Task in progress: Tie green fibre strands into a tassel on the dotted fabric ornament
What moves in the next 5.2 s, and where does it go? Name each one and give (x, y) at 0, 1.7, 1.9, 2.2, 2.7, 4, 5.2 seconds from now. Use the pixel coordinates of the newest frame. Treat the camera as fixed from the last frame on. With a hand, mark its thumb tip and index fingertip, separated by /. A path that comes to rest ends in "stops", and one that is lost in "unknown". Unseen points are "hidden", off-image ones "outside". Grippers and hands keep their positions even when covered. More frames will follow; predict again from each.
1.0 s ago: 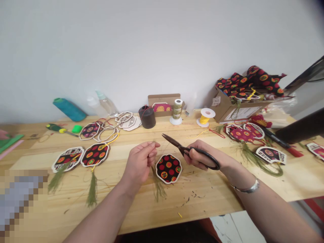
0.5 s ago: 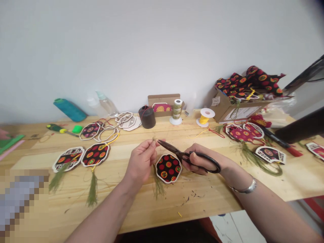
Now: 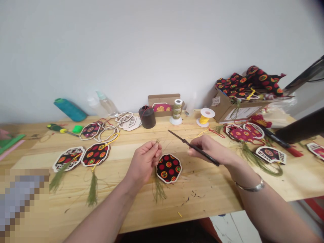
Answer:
black scissors: (194, 147) (207, 145) stops
left hand: (162, 144)/(161, 149) (160, 144)/(159, 148) (160, 144)/(160, 148) (158, 142)/(159, 148) (161, 144)/(161, 148) (166, 148)/(166, 155) (166, 148)/(171, 152)

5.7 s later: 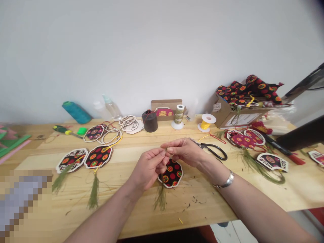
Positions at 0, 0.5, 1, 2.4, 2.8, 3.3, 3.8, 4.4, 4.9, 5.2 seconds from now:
bundle of green fibre strands: (163, 178) (163, 177) (164, 175) (163, 174) (168, 152) (173, 141) (187, 126) (160, 151) (160, 167) (160, 168)
left hand: (169, 152)/(169, 158) (165, 153)/(171, 155) (167, 152)/(175, 155) (169, 153)/(172, 157) (170, 153)/(173, 159) (163, 150)/(167, 154) (166, 151)/(169, 153) (165, 150)/(168, 156) (164, 148)/(165, 151) (162, 148)/(165, 151)
right hand: (167, 150)/(162, 147) (166, 149)/(171, 154) (168, 146)/(173, 150) (166, 149)/(169, 153) (174, 137)/(173, 144) (185, 125)/(186, 134) (190, 121)/(191, 126) (168, 173)/(164, 178) (168, 188)/(162, 194) (166, 190)/(163, 196)

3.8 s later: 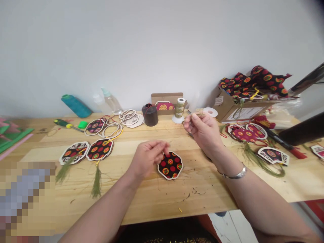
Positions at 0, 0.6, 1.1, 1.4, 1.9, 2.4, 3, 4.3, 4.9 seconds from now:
bundle of green fibre strands: (187, 119) (160, 144) (160, 160) (160, 160) (153, 165) (151, 165) (152, 164) (156, 165) (155, 164)
left hand: (166, 144)/(169, 146) (165, 143)/(168, 149) (164, 141)/(165, 144) (162, 141)/(165, 144) (157, 139)/(158, 141) (156, 139)/(156, 141) (159, 138)/(160, 141) (166, 142)/(170, 147) (163, 140)/(165, 144)
right hand: (191, 114)/(192, 119) (168, 165)/(164, 169) (167, 179)/(162, 185) (166, 181)/(163, 186) (157, 215)/(160, 217) (175, 141)/(171, 141) (172, 136)/(172, 141) (171, 135)/(176, 141) (164, 150)/(165, 151)

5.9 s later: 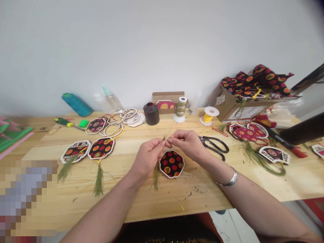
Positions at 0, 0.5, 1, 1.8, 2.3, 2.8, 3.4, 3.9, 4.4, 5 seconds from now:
black scissors: (210, 143) (210, 143) (210, 143) (210, 143) (210, 143) (210, 143) (207, 142) (206, 141) (195, 141) (193, 145)
left hand: (167, 142)/(171, 146) (163, 139)/(166, 141) (171, 145)/(174, 147) (170, 143)/(169, 149) (172, 145)/(170, 154) (170, 144)/(174, 148) (167, 140)/(167, 144) (163, 139)/(164, 142) (161, 137)/(160, 139) (168, 141)/(169, 145)
right hand: (168, 139)/(168, 144) (167, 176)/(167, 179) (169, 140)/(169, 144) (170, 136)/(169, 139) (168, 148)/(163, 138) (167, 141)/(171, 145) (208, 139)/(208, 141) (214, 146)/(211, 145) (193, 136)/(187, 154) (189, 141)/(187, 159)

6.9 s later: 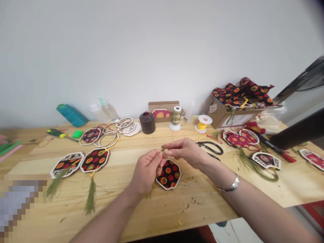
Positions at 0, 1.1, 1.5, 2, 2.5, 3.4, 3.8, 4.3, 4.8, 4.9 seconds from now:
bundle of green fibre strands: (156, 170) (166, 160) (169, 154) (175, 147) (174, 145) (197, 134) (186, 138) (165, 154) (161, 161) (161, 163)
left hand: (164, 153)/(166, 160) (168, 155)/(173, 159) (169, 155)/(173, 162) (169, 155)/(169, 162) (166, 154)/(166, 159) (165, 152)/(163, 157) (175, 165)/(184, 167) (168, 154)/(172, 159) (163, 151)/(165, 154) (162, 151)/(164, 154)
right hand: (164, 153)/(161, 147) (170, 147)/(172, 149) (179, 139)/(181, 140) (188, 128)/(193, 131) (196, 121)/(201, 126) (203, 117)/(209, 123) (193, 125)/(197, 128) (170, 165)/(168, 169) (171, 181)/(163, 186) (170, 184)/(162, 188)

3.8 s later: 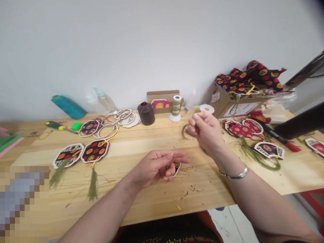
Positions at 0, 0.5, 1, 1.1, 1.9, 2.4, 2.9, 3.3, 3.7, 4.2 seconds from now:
bundle of green fibre strands: (185, 128) (164, 144) (159, 152) (160, 154) (158, 160) (158, 168) stops
left hand: (174, 155)/(183, 157) (167, 144)/(171, 149) (162, 141)/(164, 145) (161, 141)/(163, 144) (163, 142)/(164, 147) (170, 147)/(167, 158) (171, 149)/(173, 156) (169, 148)/(172, 154) (170, 149)/(169, 160) (171, 149)/(174, 155)
right hand: (193, 114)/(198, 117) (169, 155)/(167, 159) (170, 171)/(162, 175) (169, 173)/(161, 177) (168, 205)/(170, 215) (166, 148)/(162, 145) (165, 145)/(167, 150) (176, 132)/(176, 134) (168, 141)/(168, 140) (174, 133)/(174, 137)

